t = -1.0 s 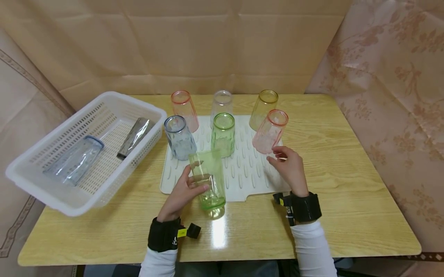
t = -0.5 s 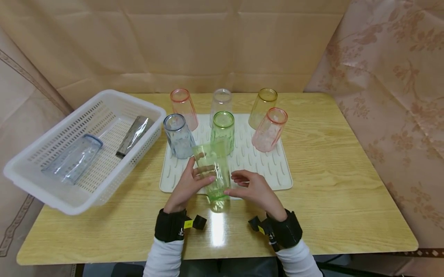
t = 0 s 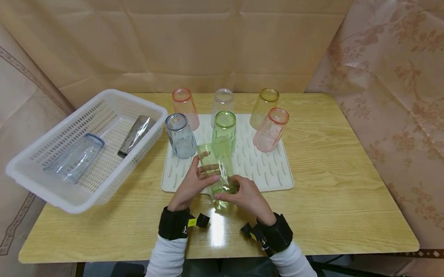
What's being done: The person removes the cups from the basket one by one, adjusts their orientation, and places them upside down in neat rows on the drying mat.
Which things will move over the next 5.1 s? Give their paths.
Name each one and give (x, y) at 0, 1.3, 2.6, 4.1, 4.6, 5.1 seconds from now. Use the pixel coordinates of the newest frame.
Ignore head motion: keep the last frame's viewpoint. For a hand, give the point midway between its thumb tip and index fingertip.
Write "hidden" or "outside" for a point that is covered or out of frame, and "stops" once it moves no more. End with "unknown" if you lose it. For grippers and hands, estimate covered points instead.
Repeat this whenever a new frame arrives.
green transparent cup: (218, 168) (216, 175) (215, 170) (225, 168) (243, 160) (257, 157)
left hand: (214, 164) (210, 155) (200, 150) (203, 156) (198, 160) (198, 163)
right hand: (222, 189) (229, 194) (233, 178) (233, 171) (249, 162) (262, 157)

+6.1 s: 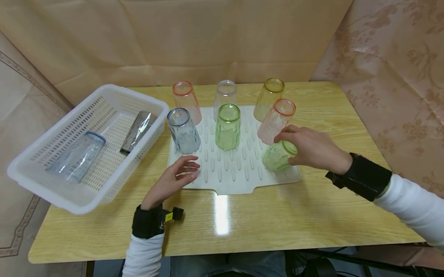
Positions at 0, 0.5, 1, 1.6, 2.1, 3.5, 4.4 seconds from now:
left hand: (199, 167) (198, 169) (194, 169) (180, 163) (144, 146) (122, 141) (133, 146)
right hand: (285, 153) (281, 153) (281, 146) (282, 143) (269, 144) (252, 179) (254, 190)

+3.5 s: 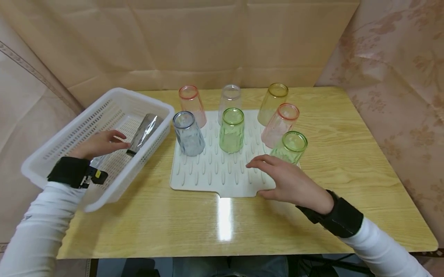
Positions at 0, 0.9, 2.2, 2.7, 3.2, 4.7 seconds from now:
dark gray transparent cup: (144, 134) (146, 131) (130, 131) (118, 126) (127, 126) (176, 165)
left hand: (129, 142) (139, 147) (119, 141) (107, 139) (114, 138) (160, 173)
right hand: (254, 181) (256, 193) (260, 193) (255, 193) (254, 189) (247, 189)

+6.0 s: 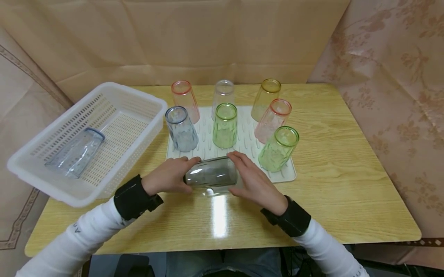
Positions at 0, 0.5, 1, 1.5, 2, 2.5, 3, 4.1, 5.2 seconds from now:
dark gray transparent cup: (211, 172) (211, 172) (211, 172) (210, 168) (215, 158) (221, 149) (224, 154) (227, 155) (228, 157)
left hand: (196, 176) (199, 173) (200, 174) (195, 165) (188, 165) (189, 174) (188, 178) (189, 178) (182, 173)
right hand: (229, 172) (215, 172) (212, 173) (216, 168) (221, 160) (225, 153) (225, 156) (227, 156) (234, 158)

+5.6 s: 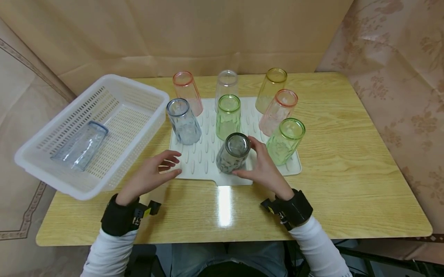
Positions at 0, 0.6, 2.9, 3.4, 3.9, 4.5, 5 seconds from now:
blue transparent cup: (83, 145) (83, 145) hidden hidden (95, 144) (92, 135) (91, 127)
left hand: (182, 164) (152, 146) unknown
right hand: (241, 154) (251, 159) (261, 172) stops

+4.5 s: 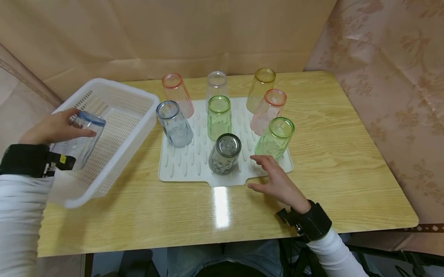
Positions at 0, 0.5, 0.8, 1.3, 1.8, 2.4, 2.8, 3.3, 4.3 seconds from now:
blue transparent cup: (80, 140) (78, 132) (81, 127) (103, 121) (137, 130) (161, 146) (170, 152) stops
left hand: (91, 125) (89, 114) (90, 109) (108, 106) (139, 120) (158, 138) (167, 145) (168, 144) (164, 128)
right hand: (250, 171) (250, 172) (250, 172) (253, 169) (256, 164) (253, 166) (252, 168) (252, 169) (251, 157)

